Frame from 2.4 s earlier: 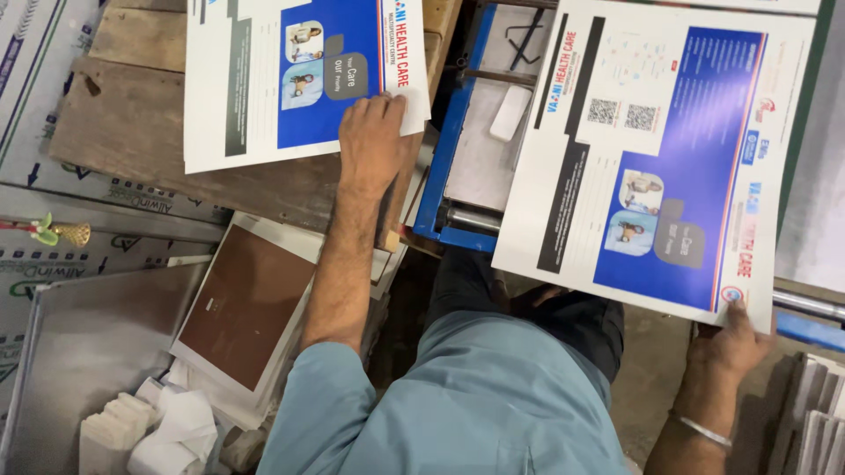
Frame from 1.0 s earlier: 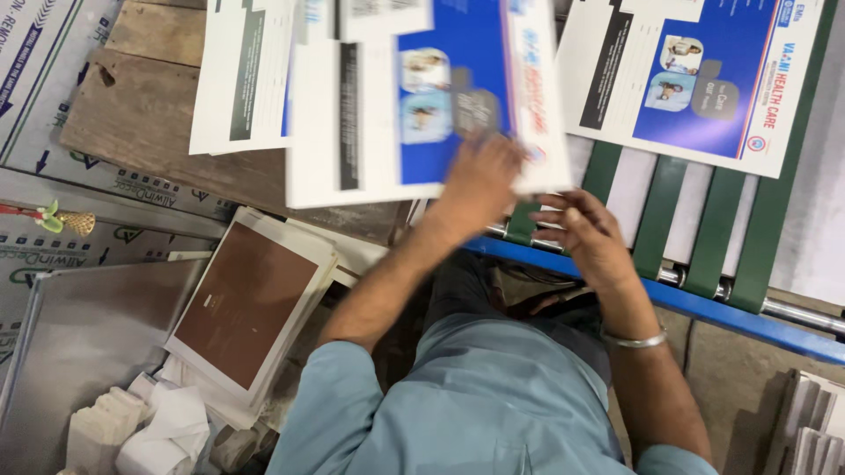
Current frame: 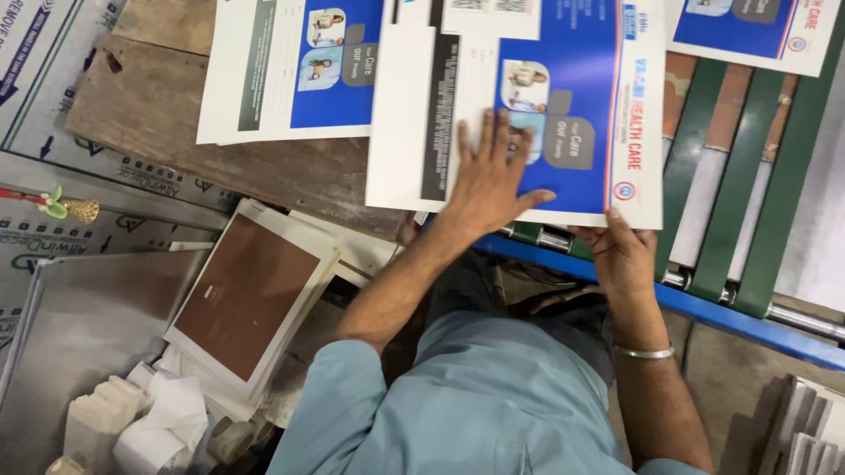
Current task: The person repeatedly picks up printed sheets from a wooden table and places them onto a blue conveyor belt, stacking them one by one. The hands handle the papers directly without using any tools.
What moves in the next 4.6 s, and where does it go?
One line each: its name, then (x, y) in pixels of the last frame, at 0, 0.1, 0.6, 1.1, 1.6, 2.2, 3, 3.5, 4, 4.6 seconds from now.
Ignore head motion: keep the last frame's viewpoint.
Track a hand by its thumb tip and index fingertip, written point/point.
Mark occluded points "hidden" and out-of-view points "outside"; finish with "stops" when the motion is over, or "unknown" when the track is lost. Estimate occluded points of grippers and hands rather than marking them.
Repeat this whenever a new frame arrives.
printed health care sheet: (518, 95) (549, 98) (665, 158) (692, 89) (702, 61) (702, 61) hidden hidden hidden hidden
printed health care sheet: (288, 66) (288, 66) (288, 66) (288, 66) (288, 66) (476, 88) (680, 144) (674, 123) (691, 80) (691, 80)
printed health care sheet: hidden hidden hidden hidden hidden (327, 61) (327, 61) (327, 61) (327, 61) (395, 86)
left hand: (549, 200)/(526, 132) (574, 209)/(556, 145) (572, 236)/(585, 173) (419, 139)/(424, 108) (419, 151)/(422, 106) (544, 228)/(552, 172) (418, 114)/(415, 95) (433, 126)/(414, 93) (426, 124)/(418, 97) (481, 151)/(491, 115)
right hand: (612, 211)/(608, 191) (636, 217)/(636, 200) (732, 297)/(752, 283) (755, 207)/(776, 191) (697, 221)/(691, 214) (586, 194)/(580, 176) (757, 288)/(775, 276) (754, 252)/(768, 246) (704, 238)/(696, 229) (586, 209)/(572, 192)

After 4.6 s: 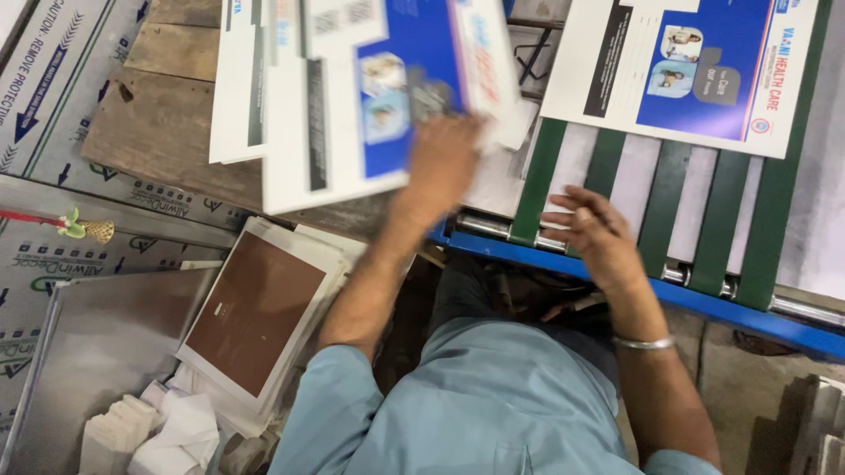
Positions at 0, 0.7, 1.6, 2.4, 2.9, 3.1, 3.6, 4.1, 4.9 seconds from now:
printed health care sheet: (385, 92) (679, 113) (678, 101) (734, 57) (734, 57) (734, 57) hidden hidden hidden
printed health care sheet: (238, 79) (238, 79) (238, 79) (325, 60) (496, 97) (597, 111) (678, 130) (680, 130) (787, 28)
left hand: (475, 154)/(484, 118) (419, 117)/(410, 83) (416, 124)/(414, 95) (393, 88)/(394, 64) (542, 210)/(541, 154) (465, 136)/(440, 84) (422, 119)/(415, 98) (429, 120)/(420, 98) (420, 133)/(400, 100)
right hand: (582, 208)/(568, 192) (779, 219)/(795, 206) (748, 228)/(767, 212) (672, 227)/(661, 217) (613, 187)/(613, 168) (717, 209)/(727, 184) (775, 251)/(792, 229) (754, 266)/(766, 249) (699, 251)/(692, 242)

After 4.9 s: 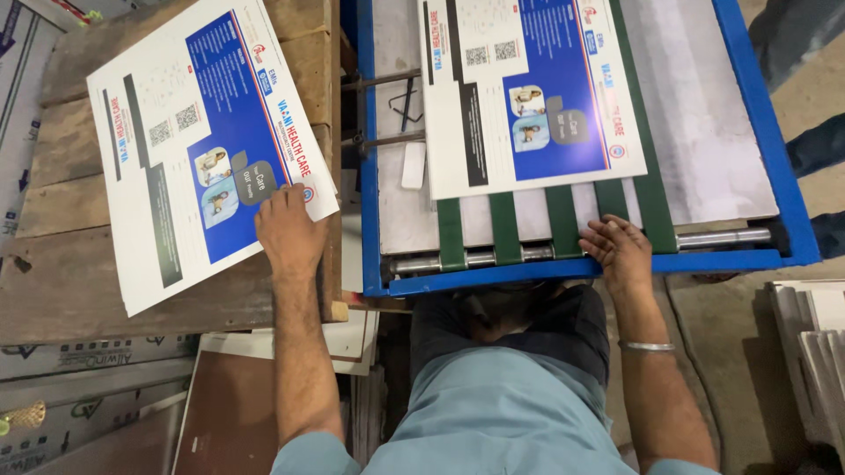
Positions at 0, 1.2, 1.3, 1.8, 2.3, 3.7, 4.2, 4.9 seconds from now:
printed health care sheet: (211, 148) (497, 134) (528, 121) (529, 160) (528, 118) outside stops
printed health care sheet: hidden (196, 178) (196, 178) (196, 178) (196, 178) (198, 137) (399, 177) (537, 128)
left hand: (328, 209)/(299, 187) (335, 211)/(309, 179) (320, 204)/(299, 178) (319, 210)/(299, 188) (321, 206)/(298, 187) (299, 208)/(280, 187) (485, 280)/(466, 228) (334, 225)/(326, 202)
right hand: (613, 224)/(606, 218) (617, 194)/(626, 172) (640, 191)/(652, 172) (643, 252)/(651, 231) (622, 195)/(624, 179) (594, 218)/(590, 210) (518, 225)/(517, 202) (652, 212)/(659, 194)

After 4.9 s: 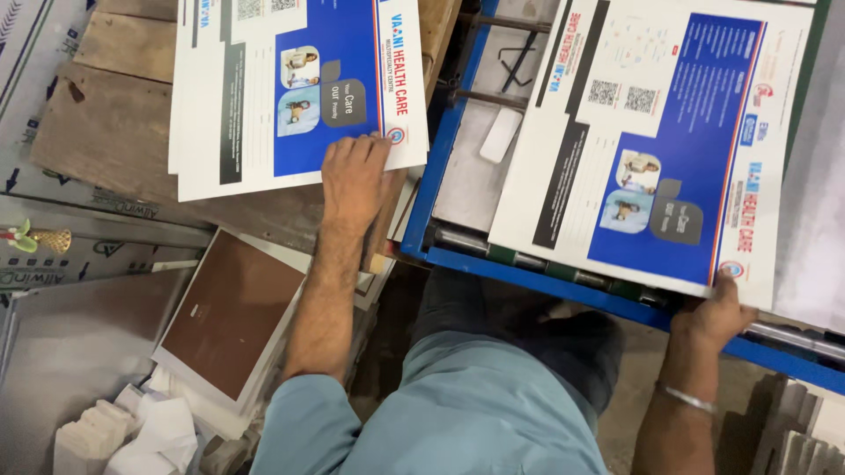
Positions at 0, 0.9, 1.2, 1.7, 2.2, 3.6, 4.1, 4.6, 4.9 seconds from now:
printed health care sheet: (654, 142) outside outside outside outside hidden hidden hidden hidden
printed health care sheet: (301, 82) (301, 82) (301, 82) (363, 74) (632, 161) (552, 251) stops
printed health care sheet: hidden hidden hidden (182, 55) (182, 55) (272, 135) (452, 146) (673, 159) (647, 199)
left hand: (388, 168)/(388, 141) (388, 183)/(367, 151) (379, 183)/(366, 152) (462, 226)/(461, 180) (381, 187)/(373, 158) (341, 163)/(339, 144) (499, 272)/(502, 227) (379, 175)/(378, 155) (384, 179)/(372, 147)
right hand: (723, 270)/(738, 253) (645, 214)/(641, 216) (555, 186)/(552, 188) (485, 202)/(491, 179) (710, 268)/(740, 254) (652, 265)/(645, 258) (559, 242)/(557, 219) (735, 260)/(760, 245) (701, 325)/(723, 309)

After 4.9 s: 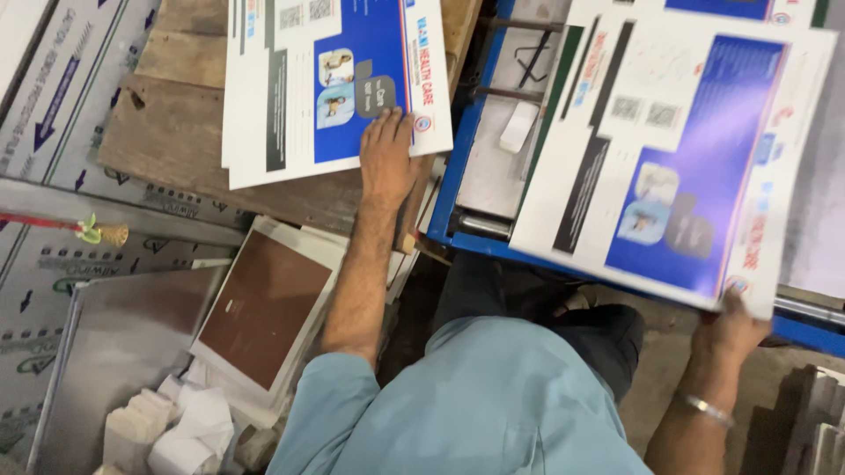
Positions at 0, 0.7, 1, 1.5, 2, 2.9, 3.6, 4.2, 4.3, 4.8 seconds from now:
printed health care sheet: (673, 156) (684, 102) (704, 86) (704, 63) (704, 63) hidden hidden hidden hidden hidden
printed health care sheet: (337, 79) (337, 79) (337, 79) (337, 79) (456, 101) (677, 125) (684, 99) (676, 59) stops
printed health care sheet: hidden hidden hidden hidden (342, 60) (342, 60) (342, 60) (309, 90) (287, 95) (498, 134)
left hand: (420, 147)/(410, 116) (415, 149)/(410, 122) (419, 150)/(412, 121) (412, 147)/(407, 123) (527, 231)/(527, 185) (417, 136)/(409, 112) (421, 146)/(411, 115) (387, 109)/(382, 86) (373, 90)/(370, 75) (499, 172)/(483, 127)
right hand: (731, 288)/(752, 272) (745, 218)/(760, 209) (731, 216)/(725, 214) (650, 248)/(643, 241) (540, 206)/(526, 193) (754, 252)/(768, 239) (749, 208)/(762, 196) (672, 223)/(664, 217) (645, 211)/(635, 202) (651, 195)/(668, 169)

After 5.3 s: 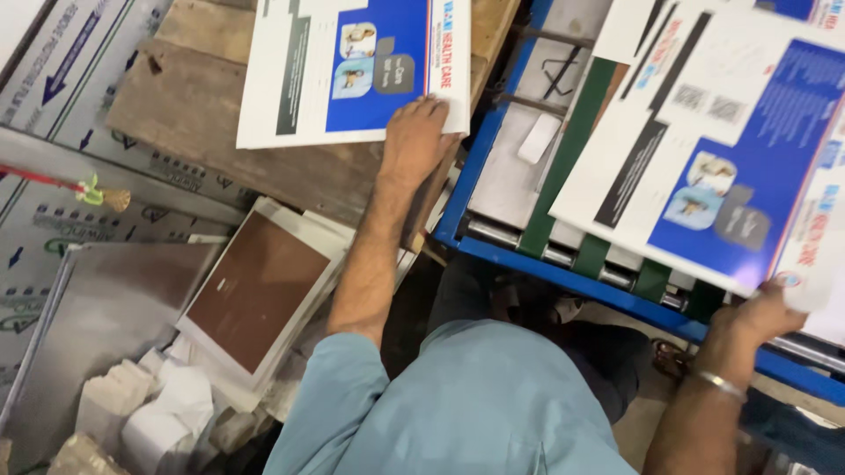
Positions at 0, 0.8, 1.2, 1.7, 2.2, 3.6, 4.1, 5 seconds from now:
printed health care sheet: (713, 152) (730, 148) (750, 98) (750, 98) (750, 98) hidden hidden hidden
printed health care sheet: (357, 66) (357, 66) (357, 66) (394, 82) (608, 124) (726, 128) (765, 81) (765, 81)
printed health care sheet: hidden hidden hidden (362, 66) (362, 66) (362, 66) (362, 66) (631, 115)
left hand: (459, 136)/(444, 103) (466, 141)/(442, 101) (452, 145)/(444, 103) (470, 141)/(472, 113) (491, 160)/(460, 102) (460, 160)/(442, 120) (443, 162)/(438, 131) (473, 173)/(457, 126)
right hand: (777, 271)/(802, 258) (747, 259)/(764, 251) (733, 266)/(724, 262) (616, 225)/(602, 213) (720, 225)/(729, 205) (751, 263)/(768, 250) (738, 254)/(726, 250) (725, 233)/(744, 215)

